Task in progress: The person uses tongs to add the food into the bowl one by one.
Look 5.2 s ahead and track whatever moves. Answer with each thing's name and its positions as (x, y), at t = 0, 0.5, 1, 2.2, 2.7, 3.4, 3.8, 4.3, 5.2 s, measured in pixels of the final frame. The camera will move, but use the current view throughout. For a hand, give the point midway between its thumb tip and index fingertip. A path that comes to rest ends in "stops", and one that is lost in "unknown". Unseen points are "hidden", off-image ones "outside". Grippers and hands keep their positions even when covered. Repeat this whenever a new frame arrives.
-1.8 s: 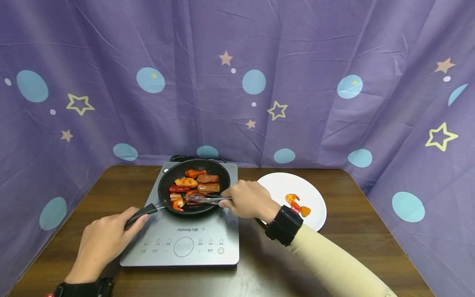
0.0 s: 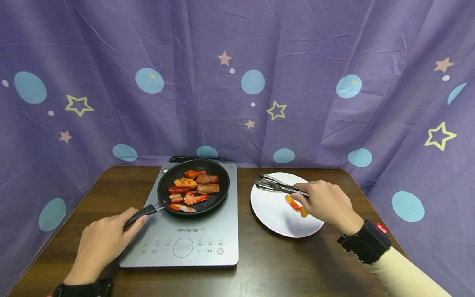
metal tongs: (282, 187) (305, 195) (308, 202) (303, 206) (303, 205) (270, 188) (251, 185) (229, 187) (220, 192)
yellow-orange shrimp: (292, 202) (292, 202) (292, 202) (288, 200) (286, 198) (244, 183) (225, 183) (205, 192) (199, 205)
right hand: (287, 194) (311, 203) (316, 213) (314, 217) (315, 216) (283, 198) (266, 190) (246, 186) (226, 186)

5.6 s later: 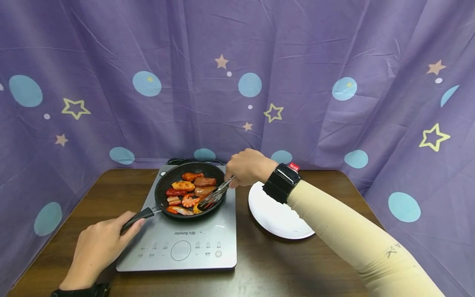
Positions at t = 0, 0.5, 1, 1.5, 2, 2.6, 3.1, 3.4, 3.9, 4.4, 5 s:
metal tongs: (217, 194) (216, 195) (218, 191) (237, 176) (293, 188) (318, 207) (325, 211) (324, 213) (323, 214) (317, 210) (282, 192)
small orange food piece: (302, 213) (302, 213) (302, 213) (302, 213) (302, 213) (302, 213) (302, 213) (303, 210) (302, 208) (297, 204) (261, 188)
right hand: (226, 187) (224, 189) (225, 187) (244, 175) (296, 189) (323, 210) (329, 215) (330, 217) (329, 218) (324, 214) (291, 198)

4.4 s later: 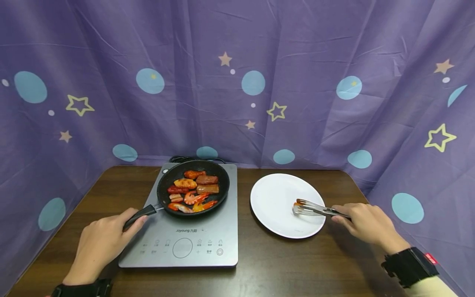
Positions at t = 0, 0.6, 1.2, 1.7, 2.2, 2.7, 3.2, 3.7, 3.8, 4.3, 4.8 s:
metal tongs: (319, 210) (284, 191) (244, 183) (229, 184) (225, 186) (225, 186) (226, 185) (250, 173) (257, 172) (288, 177) (298, 195)
small orange food piece: (300, 204) (263, 187) (222, 183) (213, 188) (211, 192) (213, 195) stops
right hand: (326, 214) (293, 197) (252, 184) (239, 183) (237, 183) (234, 183) (233, 181) (258, 172) (265, 173) (293, 181) (301, 200)

